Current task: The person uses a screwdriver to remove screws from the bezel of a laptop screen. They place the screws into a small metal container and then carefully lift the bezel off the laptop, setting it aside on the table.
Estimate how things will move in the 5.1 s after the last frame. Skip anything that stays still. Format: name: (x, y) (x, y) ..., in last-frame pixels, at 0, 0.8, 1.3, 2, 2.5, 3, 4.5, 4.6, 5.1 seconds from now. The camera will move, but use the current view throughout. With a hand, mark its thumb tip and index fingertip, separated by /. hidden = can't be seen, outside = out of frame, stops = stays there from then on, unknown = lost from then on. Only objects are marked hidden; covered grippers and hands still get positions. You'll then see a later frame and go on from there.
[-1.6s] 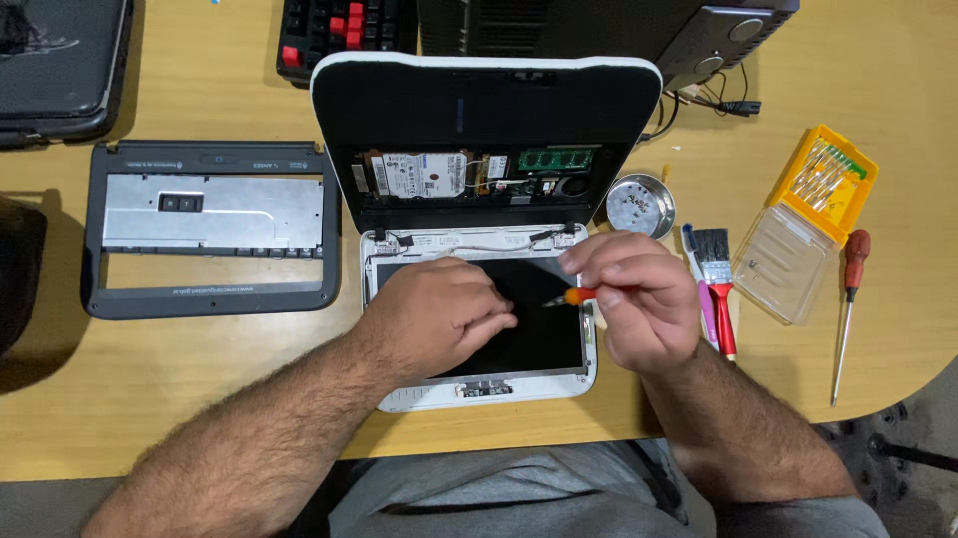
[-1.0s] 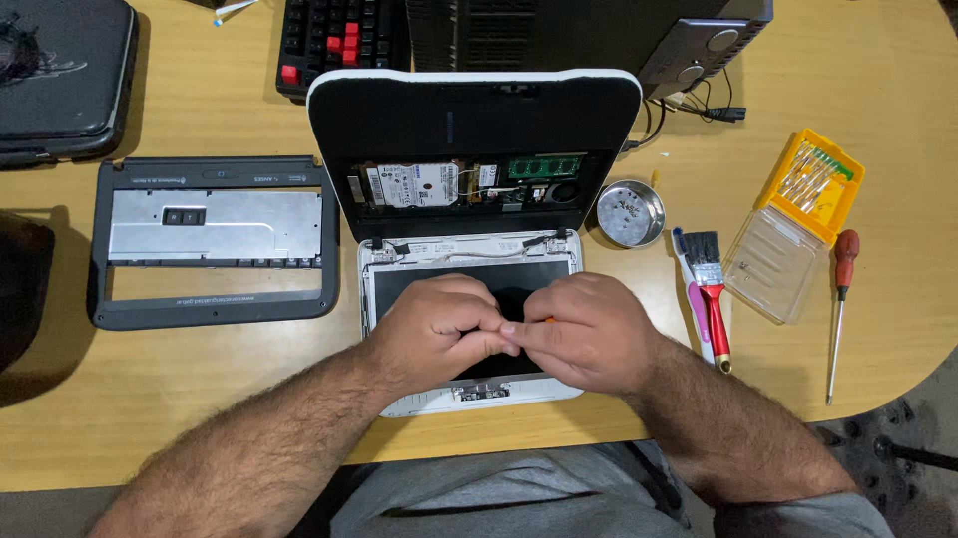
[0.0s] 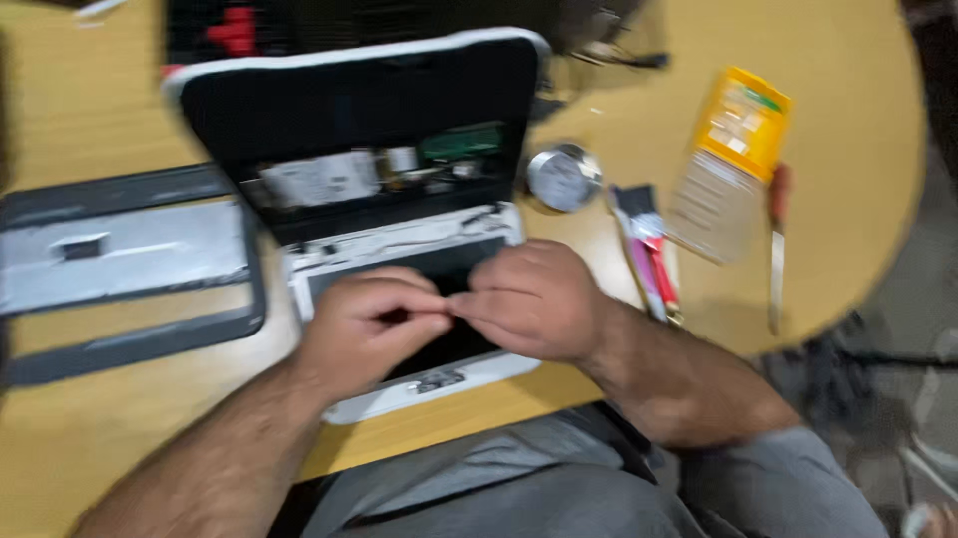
red and orange precision screwdriver: hidden (770, 240) (775, 246) (279, 271) (282, 271) hidden (267, 276) stops
left hand: (450, 320)/(450, 308) (449, 318)/(453, 310) (354, 261)/(359, 252) (257, 288)/(280, 268) (262, 276)/(274, 265) (278, 284)/(289, 280) (304, 302)/(276, 262) (289, 296)/(283, 264) (305, 295)/(279, 266)
right hand: (463, 311)/(456, 305) (742, 236)/(740, 234) (778, 247)/(818, 205) (267, 279)/(258, 250) (274, 280)/(261, 254) (265, 313)/(244, 301) (260, 289)/(234, 264) (263, 277)/(228, 257) (268, 280)/(236, 265)

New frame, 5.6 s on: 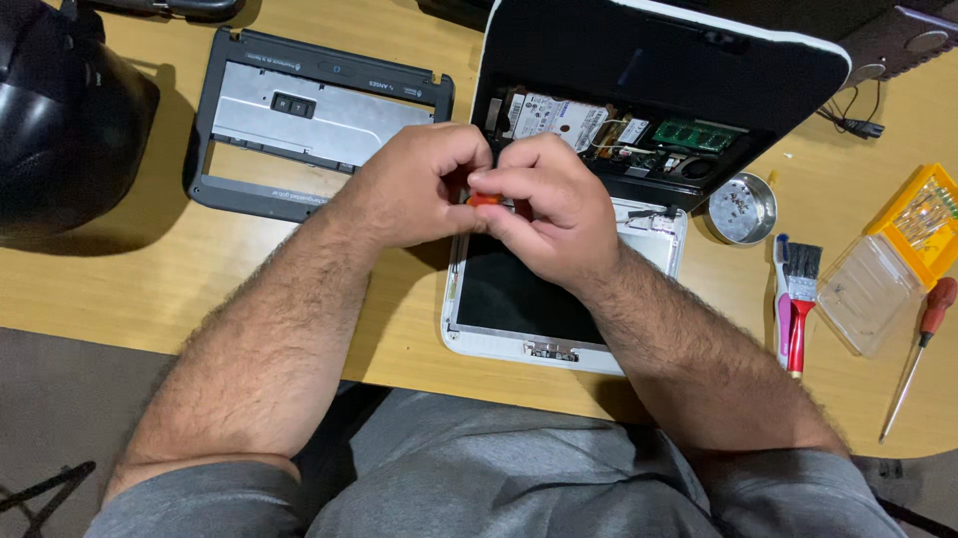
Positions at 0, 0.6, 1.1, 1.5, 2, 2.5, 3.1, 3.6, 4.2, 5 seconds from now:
red and orange precision screwdriver: (484, 199) (480, 193) (478, 201) (483, 201) (474, 189) (446, 139) (439, 119) (438, 127) (475, 179) (487, 190)
left hand: (506, 222)/(485, 185) (474, 208)/(481, 194) (494, 214)/(484, 188) (486, 217)/(476, 192) (478, 204)/(474, 192) (468, 165)/(463, 139) (451, 129)/(438, 102) (448, 131)/(432, 100) (489, 199)/(481, 167) (498, 209)/(493, 180)
right hand: (474, 209)/(473, 172) (498, 191)/(471, 162) (484, 203)/(467, 175) (475, 218)/(473, 179) (496, 200)/(484, 156) (522, 172)/(514, 135) (507, 175)/(521, 155) (534, 165)/(537, 159) (943, 348)/(944, 354) (903, 344)/(896, 346)

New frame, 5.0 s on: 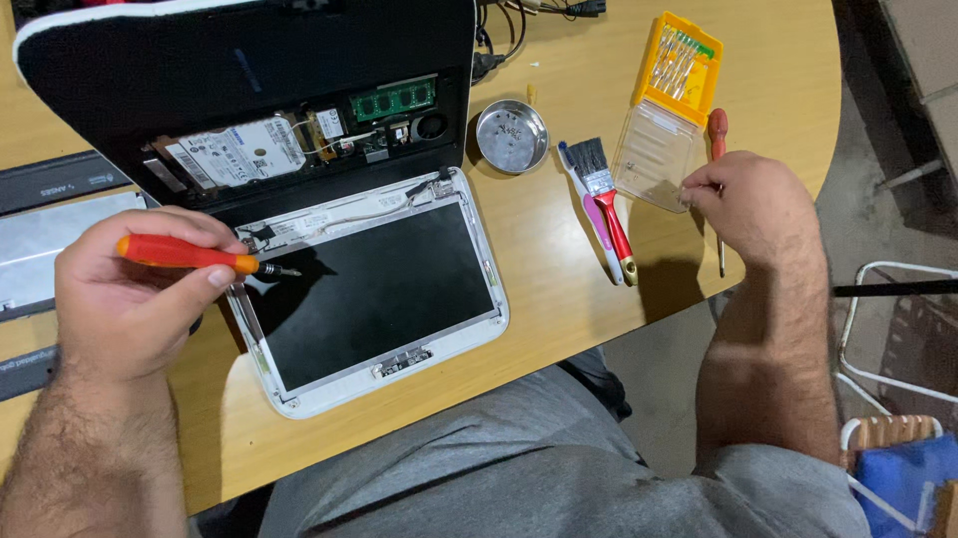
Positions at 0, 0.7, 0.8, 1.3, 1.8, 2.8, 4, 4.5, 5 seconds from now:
red and orange precision screwdriver: (207, 257) (361, 346) (369, 349) (403, 320) (420, 339) (421, 331) (534, 310) (521, 304) (520, 308)
left hand: (236, 269)/(208, 244) (364, 365)/(368, 334) (371, 372)/(370, 343) (360, 332)/(357, 333) (365, 341)/(369, 346) (362, 340)/(364, 344) (358, 308)/(354, 291) stops
right hand: (691, 191)/(689, 193) (382, 366)/(348, 314) (365, 364)/(340, 335) (414, 347)/(404, 308) (421, 363)/(421, 329) (428, 348)/(424, 322) (530, 308)/(551, 302) (523, 304)/(538, 300) (538, 328)/(541, 310)

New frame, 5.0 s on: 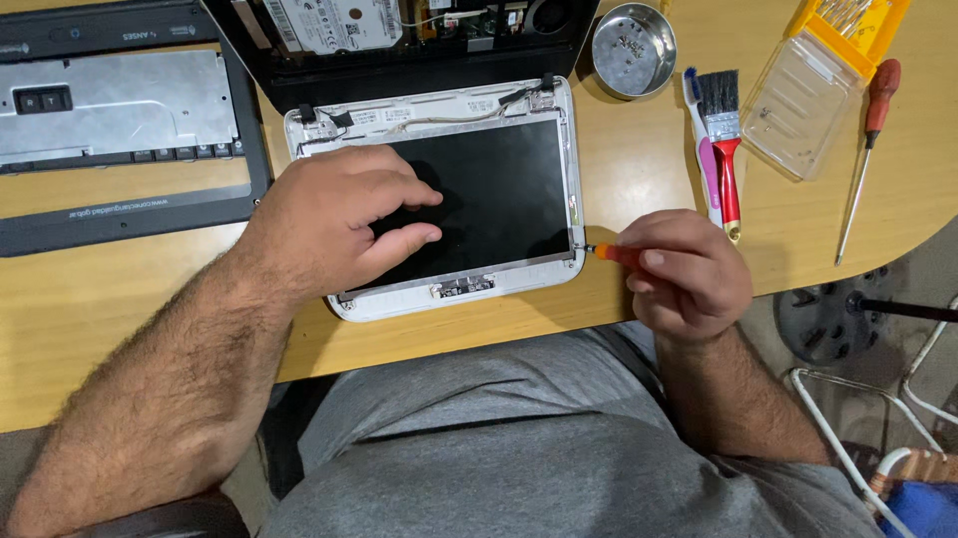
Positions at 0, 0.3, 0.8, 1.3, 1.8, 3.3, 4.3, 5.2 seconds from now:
right hand: (632, 280)/(640, 260) (644, 260)/(624, 267) (656, 275)/(633, 281) (665, 261)/(653, 250) (642, 265)/(654, 253) (642, 258)/(654, 235) (638, 239)/(642, 239) (657, 244)/(680, 245)

